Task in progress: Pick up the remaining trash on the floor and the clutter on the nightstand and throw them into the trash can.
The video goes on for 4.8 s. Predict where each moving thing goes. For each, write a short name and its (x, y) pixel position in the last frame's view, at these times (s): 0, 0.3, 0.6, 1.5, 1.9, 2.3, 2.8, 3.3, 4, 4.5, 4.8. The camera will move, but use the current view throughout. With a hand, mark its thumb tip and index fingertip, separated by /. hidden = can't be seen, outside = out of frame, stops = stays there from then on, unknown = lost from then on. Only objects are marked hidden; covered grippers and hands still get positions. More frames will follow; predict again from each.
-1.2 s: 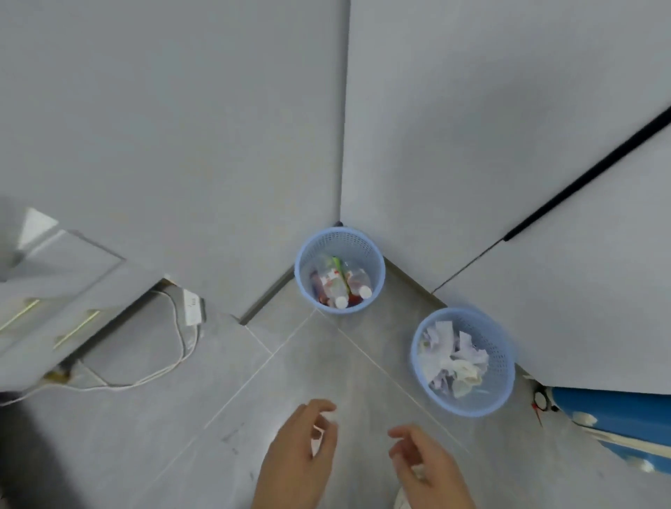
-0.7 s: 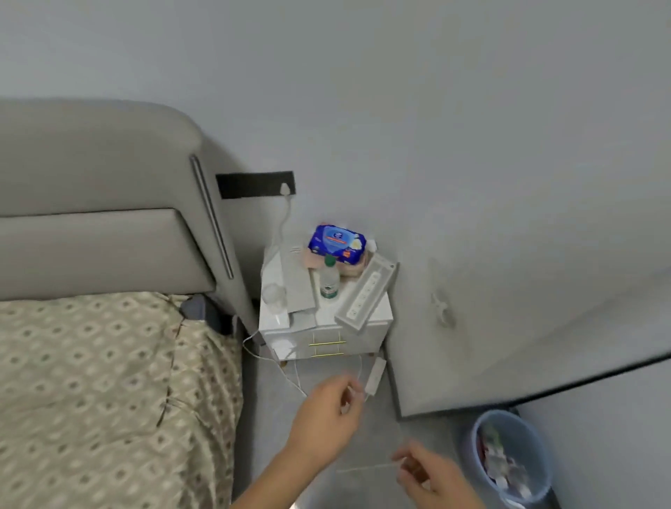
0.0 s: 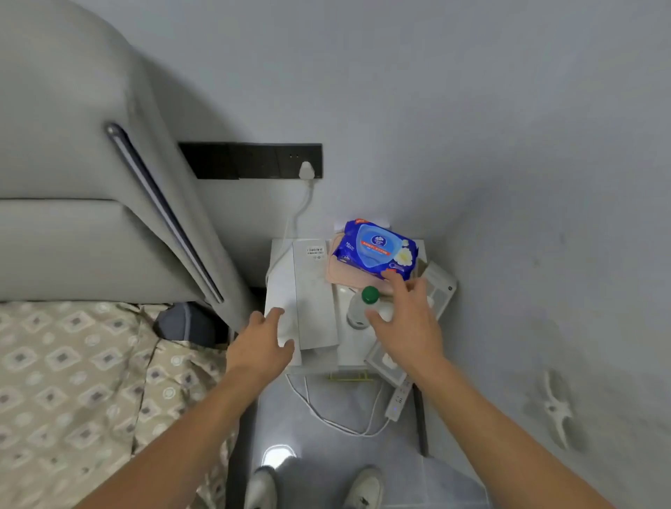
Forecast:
clear plastic cup: (276, 389) (274, 365) (274, 347) outside outside outside (544, 508) stops
clear bottle with green cap: (362, 309) (359, 307) (367, 334) outside outside outside outside stops
long plain white cardboard box: (316, 296) (316, 296) (316, 296) (316, 296) (316, 296) (316, 296) (316, 296) (316, 296) (311, 300) (305, 407) outside
grey power strip packaging box: (419, 318) (419, 318) (419, 318) (419, 318) (419, 318) (419, 318) (419, 318) (419, 318) (423, 321) (418, 414) outside
left hand: (292, 338)/(282, 309) (293, 336)/(291, 308) (281, 353)/(270, 327) outside outside outside outside (356, 461)/(347, 444) (337, 326)/(303, 295) (331, 453)/(296, 405) outside
right hand: (367, 309)/(383, 274) (350, 301)/(359, 284) (362, 337)/(375, 326) outside outside outside outside (413, 475)/(417, 454) (387, 354)/(419, 327) (386, 475)/(419, 438) outside

